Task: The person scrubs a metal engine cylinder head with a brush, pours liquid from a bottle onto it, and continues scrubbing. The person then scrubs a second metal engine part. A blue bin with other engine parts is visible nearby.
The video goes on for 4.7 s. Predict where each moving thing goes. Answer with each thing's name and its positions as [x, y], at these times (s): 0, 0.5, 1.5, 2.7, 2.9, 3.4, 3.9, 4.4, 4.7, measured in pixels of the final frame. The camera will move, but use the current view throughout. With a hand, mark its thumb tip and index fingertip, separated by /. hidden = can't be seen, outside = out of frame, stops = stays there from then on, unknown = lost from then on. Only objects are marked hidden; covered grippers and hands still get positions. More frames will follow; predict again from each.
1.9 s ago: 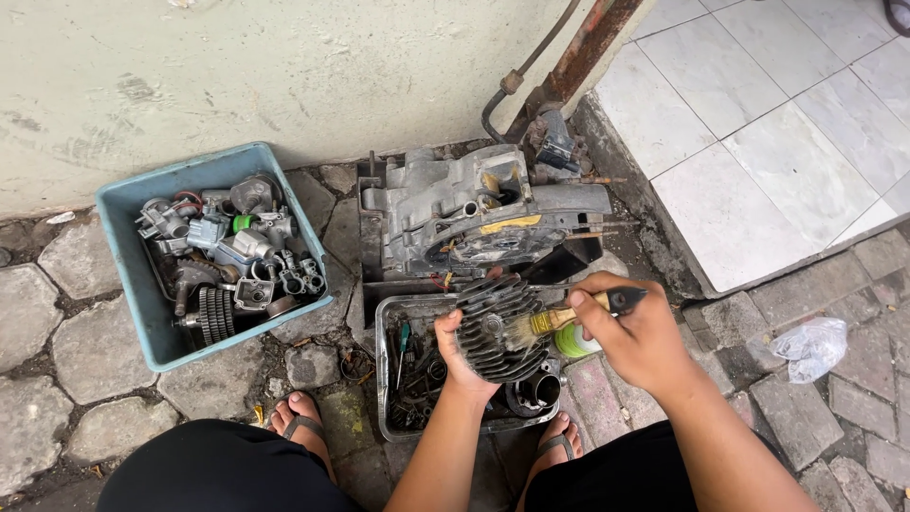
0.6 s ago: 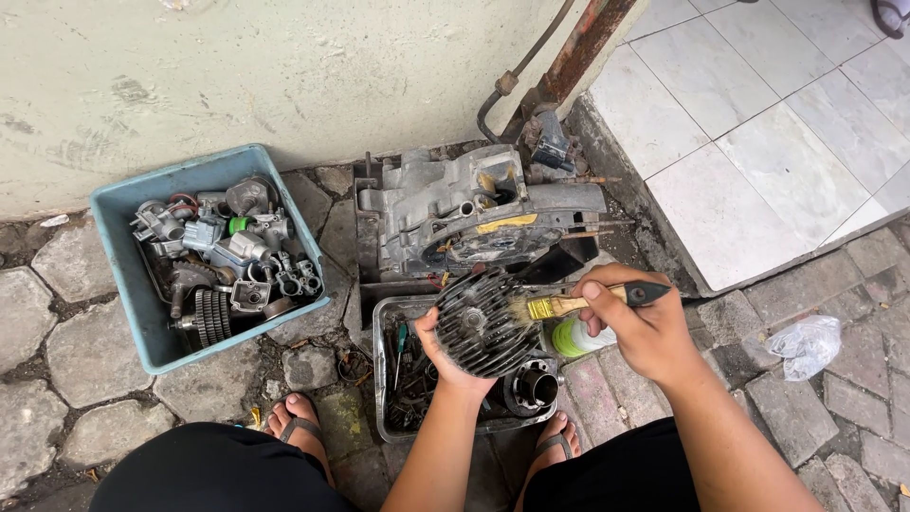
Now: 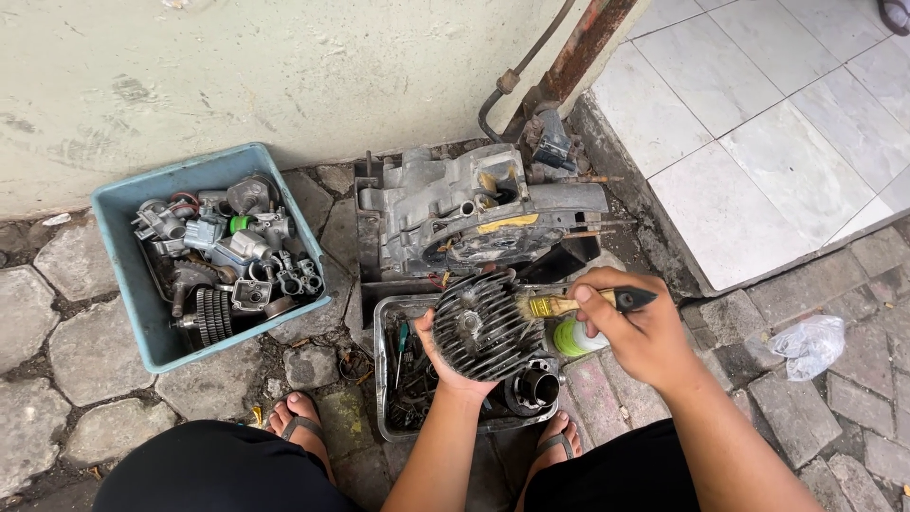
finned metal cylinder head: [485, 329] [487, 325] [485, 330] [505, 347] [506, 348] [511, 347] [504, 337] [494, 330] [501, 334]
wooden paintbrush with black handle tip: [580, 303] [578, 306] [585, 303] [590, 311] [584, 317] [576, 305] [554, 299] [533, 317] [573, 297]
left hand: [435, 311]/[473, 276] [433, 306]/[475, 269] [435, 313]/[478, 278] [447, 319]/[502, 279] [453, 318]/[509, 278] [467, 321]/[527, 280] [458, 314]/[503, 274] [447, 311]/[486, 266] [462, 316]/[494, 265]
right hand: [581, 289]/[568, 305] [576, 288]/[562, 305] [588, 288]/[577, 304] [595, 296]/[576, 306] [581, 297]/[563, 311] [575, 295]/[560, 307] [554, 297]/[536, 303] [529, 310]/[515, 319] [577, 287]/[564, 292]

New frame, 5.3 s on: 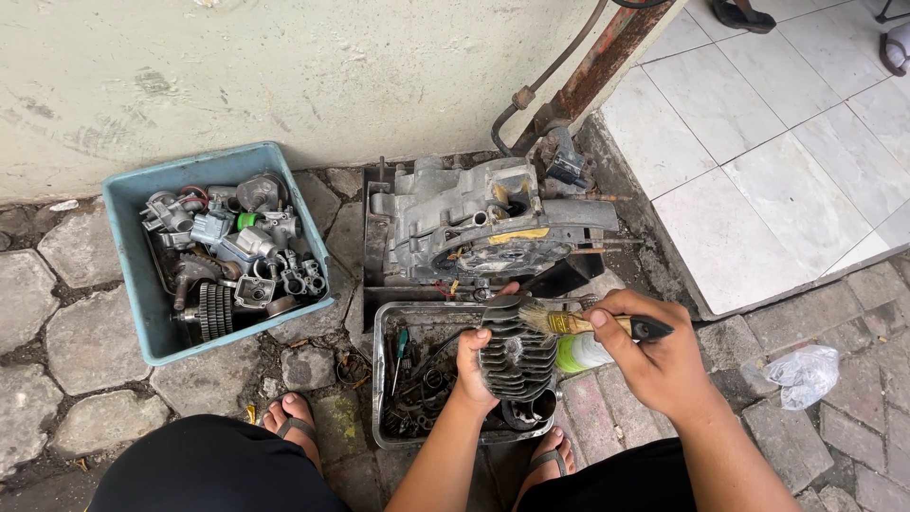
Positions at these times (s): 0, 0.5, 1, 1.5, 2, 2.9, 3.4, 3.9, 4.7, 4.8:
finned metal cylinder head: [516, 351] [520, 352] [517, 349] [523, 346] [518, 345] [503, 343] [490, 333] [475, 323] [478, 332] [483, 331]
wooden paintbrush with black handle tip: [591, 324] [577, 324] [563, 323] [565, 321] [584, 301] [605, 289] [585, 304] [579, 319] [580, 319] [570, 325]
left hand: [485, 333]/[515, 278] [491, 337]/[517, 286] [490, 331]/[508, 283] [501, 329]/[516, 286] [481, 320]/[518, 286] [467, 312]/[519, 282] [457, 307]/[504, 279] [443, 302]/[489, 277] [433, 305]/[477, 281] [434, 306]/[478, 283]
right hand: [597, 305]/[588, 328] [578, 308]/[566, 330] [567, 313]/[554, 331] [565, 313]/[560, 323] [582, 293]/[573, 304] [613, 281]/[596, 290] [593, 309]/[576, 300] [587, 319]/[569, 314] [591, 313]/[575, 323] [582, 314]/[561, 324]

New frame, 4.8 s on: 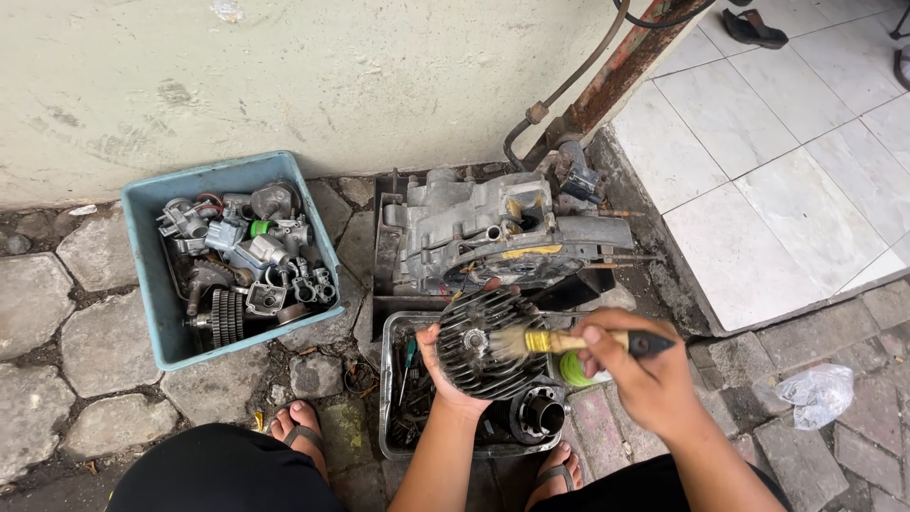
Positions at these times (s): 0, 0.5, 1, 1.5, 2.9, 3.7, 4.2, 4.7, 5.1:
finned metal cylinder head: [491, 344] [485, 343] [488, 345] [487, 345] [476, 339] [463, 346] [465, 348] [468, 346] [474, 362]
wooden paintbrush with black handle tip: [580, 341] [583, 331] [584, 326] [582, 345] [576, 348] [511, 402] [505, 383] [509, 376] [559, 359]
left hand: [442, 320]/[485, 296] [437, 318]/[479, 295] [435, 323]/[476, 299] [429, 327]/[469, 304] [421, 334]/[456, 318] [411, 347]/[445, 368] [426, 341]/[456, 344] [425, 339]/[455, 337] [428, 342]/[485, 328]
right hand: [593, 331]/[571, 340] [591, 324]/[574, 337] [595, 313]/[581, 322] [580, 335]/[561, 343] [572, 340]/[550, 345] [502, 418]/[497, 411] [505, 399]/[492, 388] [512, 392]/[486, 371] [546, 361]/[544, 357]

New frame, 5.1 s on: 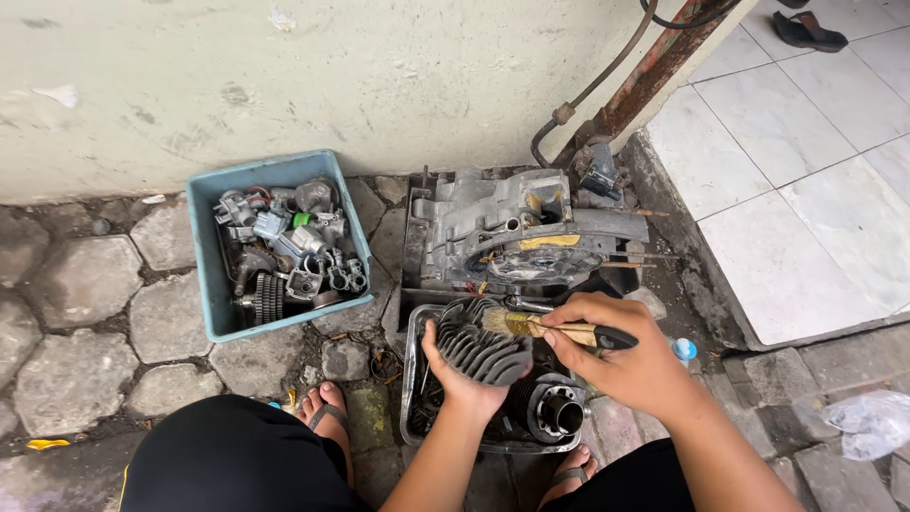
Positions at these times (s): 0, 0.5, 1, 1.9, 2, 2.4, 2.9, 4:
finned metal cylinder head: [482, 341] [503, 320] [519, 293] [413, 249] [409, 249] [422, 240] [438, 256] [447, 251]
wooden paintbrush with black handle tip: [559, 330] [657, 281] [718, 310] [533, 316] [547, 293] [572, 292] [589, 264] [578, 247]
left hand: [438, 322]/[493, 310] [500, 312]/[526, 335] [538, 342]/[529, 217] [437, 302]/[382, 154] [443, 297]/[371, 160] [456, 300]/[396, 152] [450, 323]/[434, 172] [467, 310]/[435, 172]
right hand: [547, 332]/[544, 328] [659, 289]/[656, 269] [693, 316]/[709, 294] [522, 318]/[521, 315] [532, 288]/[545, 300] [551, 295]/[561, 295] [574, 269]/[578, 267] [584, 245]/[600, 252]

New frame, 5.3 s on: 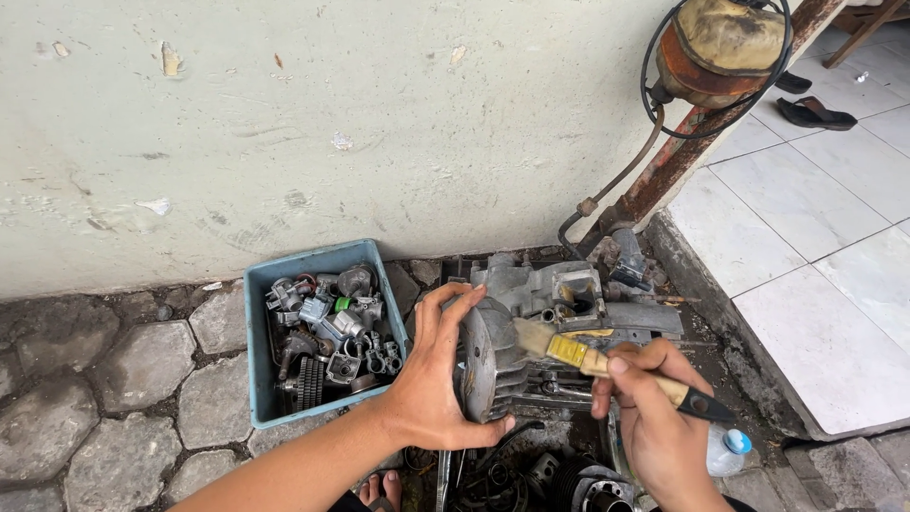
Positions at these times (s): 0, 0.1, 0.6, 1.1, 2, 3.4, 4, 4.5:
wooden paintbrush with black handle tip: [620, 370] [614, 398] [608, 410] [618, 358] [613, 401] [607, 382] [592, 406] [604, 403]
left hand: [511, 422]/[483, 289] [512, 426]/[488, 293] [508, 420]/[475, 286] [510, 410]/[472, 283] [511, 409]/[472, 291] [508, 390]/[472, 285] stops
right hand: [616, 368]/[630, 384] [610, 395]/[625, 402] [597, 408]/[606, 418] [619, 356]/[641, 366] [605, 393]/[627, 413] [608, 374]/[619, 398] [579, 396]/[598, 421] [594, 398]/[610, 417]

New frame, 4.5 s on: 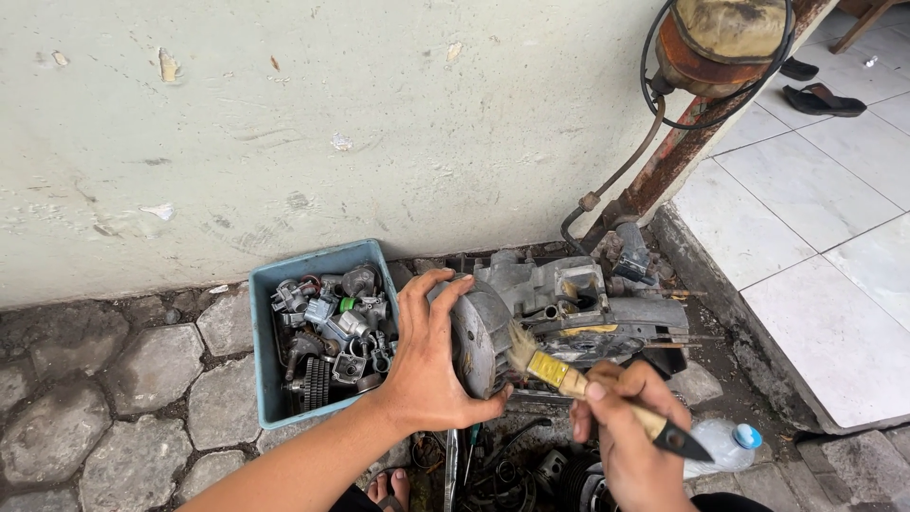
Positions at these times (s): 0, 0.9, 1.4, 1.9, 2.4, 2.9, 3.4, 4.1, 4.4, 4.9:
finned metal cylinder head: [486, 341] [479, 332] [474, 327] [476, 331] [482, 334] [485, 338] [484, 340] [470, 371] [473, 369] [488, 391]
wooden paintbrush with black handle tip: [604, 397] [625, 363] [598, 391] [597, 396] [598, 398] [600, 401] [604, 405] [661, 363] [617, 393] [635, 393]
left hand: [507, 391]/[470, 280] [510, 380]/[465, 276] [500, 383]/[450, 274] [500, 388]/[460, 278] [505, 392]/[464, 281] [507, 394]/[470, 285] [504, 399]/[474, 287] [448, 355]/[485, 370] [442, 342]/[491, 353] [462, 369]/[505, 378]
right hand: [594, 392]/[611, 410] [626, 356]/[642, 379] [593, 384]/[606, 408] [592, 390]/[601, 413] [589, 392]/[603, 417] [588, 397]/[606, 420] [589, 407]/[603, 419] [659, 367]/[663, 350] [606, 414]/[604, 390] [625, 401]/[619, 391]

